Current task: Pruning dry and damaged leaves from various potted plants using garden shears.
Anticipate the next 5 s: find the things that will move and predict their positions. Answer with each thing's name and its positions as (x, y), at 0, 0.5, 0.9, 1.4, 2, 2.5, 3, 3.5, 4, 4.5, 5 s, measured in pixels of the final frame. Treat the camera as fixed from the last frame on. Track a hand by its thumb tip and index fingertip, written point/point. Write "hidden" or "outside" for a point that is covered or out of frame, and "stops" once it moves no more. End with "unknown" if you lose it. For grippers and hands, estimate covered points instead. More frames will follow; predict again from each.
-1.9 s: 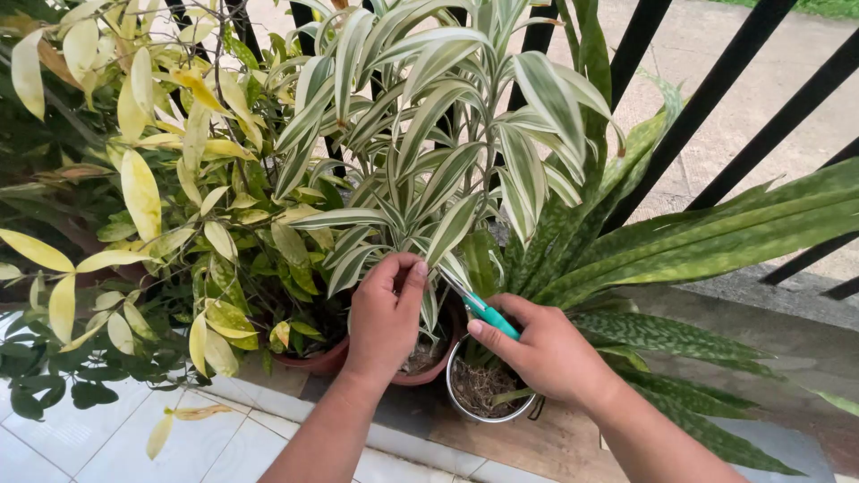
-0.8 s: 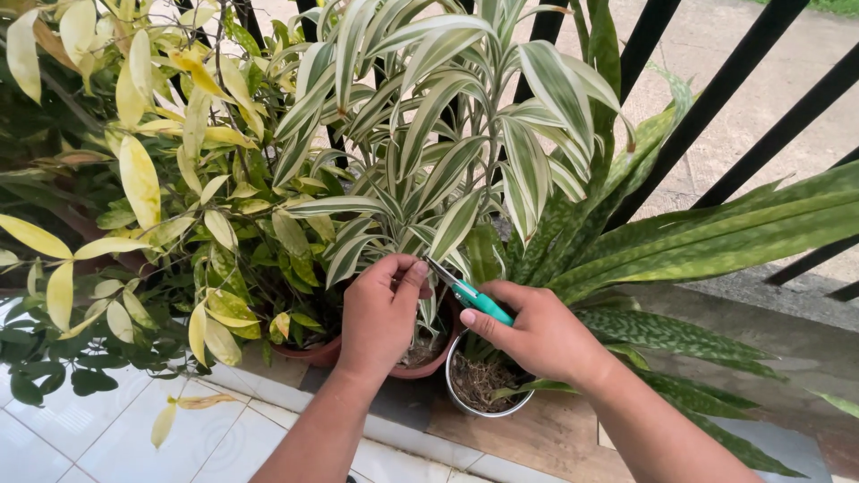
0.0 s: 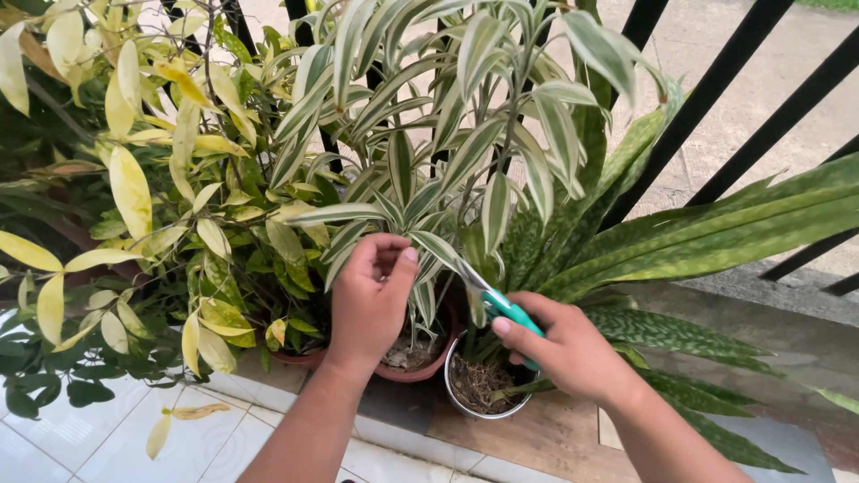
teal-handled garden shears: (503, 306) (552, 317) (573, 315) (597, 302) (578, 293) (567, 286) (558, 279) (557, 281) (550, 284) (547, 283) (539, 288)
left hand: (412, 254)/(409, 248) (498, 229)/(471, 207) (542, 235)/(535, 231) (589, 229)/(588, 227) (588, 230)/(588, 221) (573, 233)/(574, 224) (563, 230)/(568, 226) (561, 226)/(568, 224) (560, 226)/(565, 222) (555, 230)/(556, 230) (545, 232)/(543, 226)
right hand: (499, 327)/(496, 317) (551, 329)/(541, 320) (576, 322)/(558, 317) (595, 309)/(585, 296) (571, 294)/(562, 290) (560, 285)/(550, 287) (551, 281)/(543, 284) (551, 282)/(541, 284) (543, 284)/(540, 287) (539, 282)/(533, 287) (530, 289)/(524, 295)

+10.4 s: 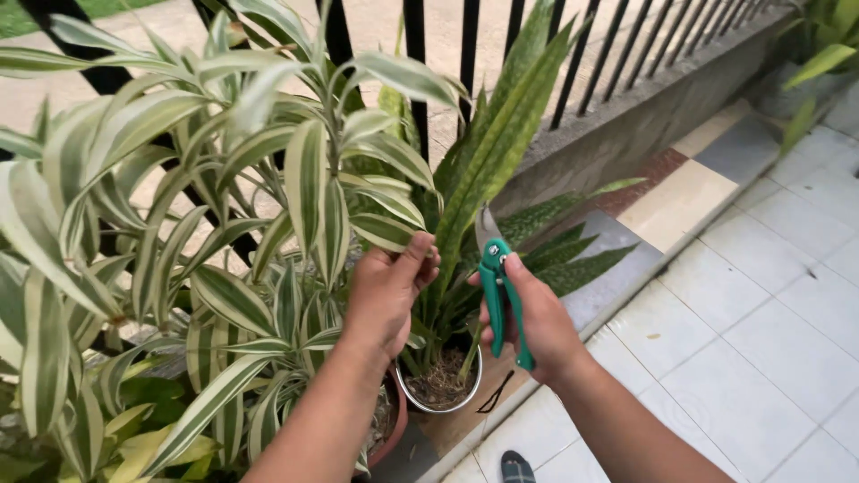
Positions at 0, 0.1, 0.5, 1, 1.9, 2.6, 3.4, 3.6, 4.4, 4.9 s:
teal-handled garden shears: (497, 268) (489, 267) (510, 273) (551, 262) (537, 255) (514, 286) (476, 361) (476, 362) (479, 377) (483, 383)
left hand: (420, 238)/(427, 244) (430, 241)/(441, 246) (491, 237)/(479, 213) (483, 207)/(490, 212) (517, 242)/(449, 220) (436, 291)/(436, 278) (428, 395)/(424, 395) (428, 403)/(426, 400) (429, 416)/(425, 413) (430, 419)/(426, 416)
right hand: (515, 259)/(474, 282) (510, 263)/(466, 276) (535, 256)/(480, 276) (574, 232)/(521, 283) (550, 290)/(538, 228) (550, 296)/(496, 290) (511, 353)/(478, 365) (510, 352)/(483, 368) (518, 369)/(482, 389) (521, 376)/(490, 397)

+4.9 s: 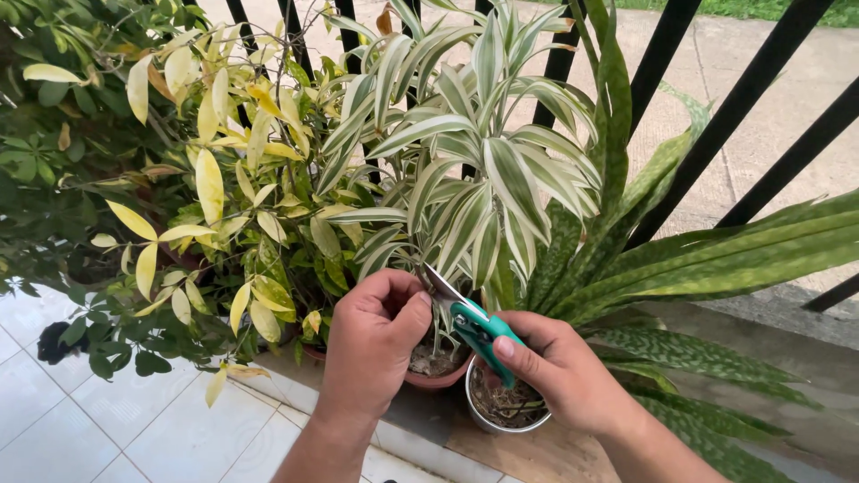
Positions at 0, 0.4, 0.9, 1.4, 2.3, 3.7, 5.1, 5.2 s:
teal-handled garden shears: (476, 326) (468, 327) (467, 329) (464, 329) (499, 306) (625, 292) (618, 256) (618, 255)
left hand: (426, 298)/(427, 297) (420, 297)/(420, 298) (426, 303)/(421, 307) (424, 302)/(421, 308) (417, 291)/(424, 289) (581, 190)/(567, 183) (604, 213)/(600, 207) (605, 212)/(603, 207)
right hand: (498, 342)/(475, 347) (480, 377)/(479, 342) (499, 392)/(459, 332) (496, 391)/(470, 359) (516, 374)/(479, 321) (621, 344)/(613, 288) (601, 295)/(614, 254) (601, 296)/(614, 255)

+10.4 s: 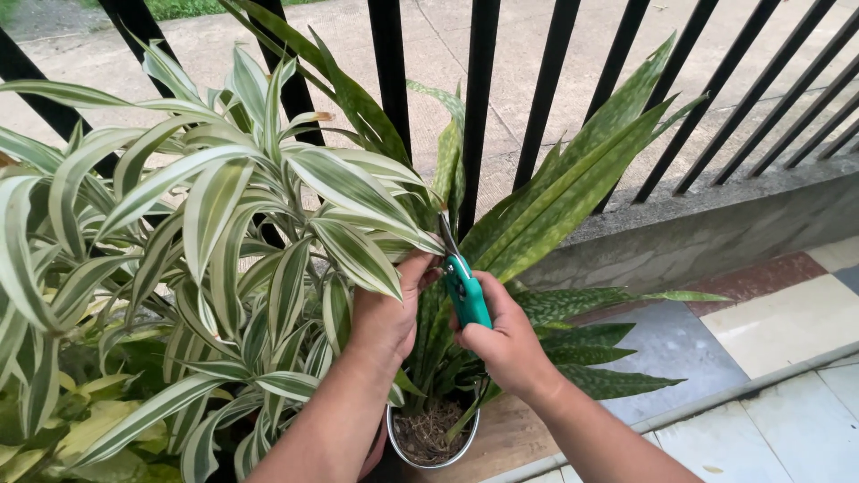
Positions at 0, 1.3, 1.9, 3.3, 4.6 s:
right hand: (468, 332)/(455, 281) (467, 327)/(454, 268) (465, 333)/(451, 269) (459, 321)/(457, 285) (449, 319)/(451, 295)

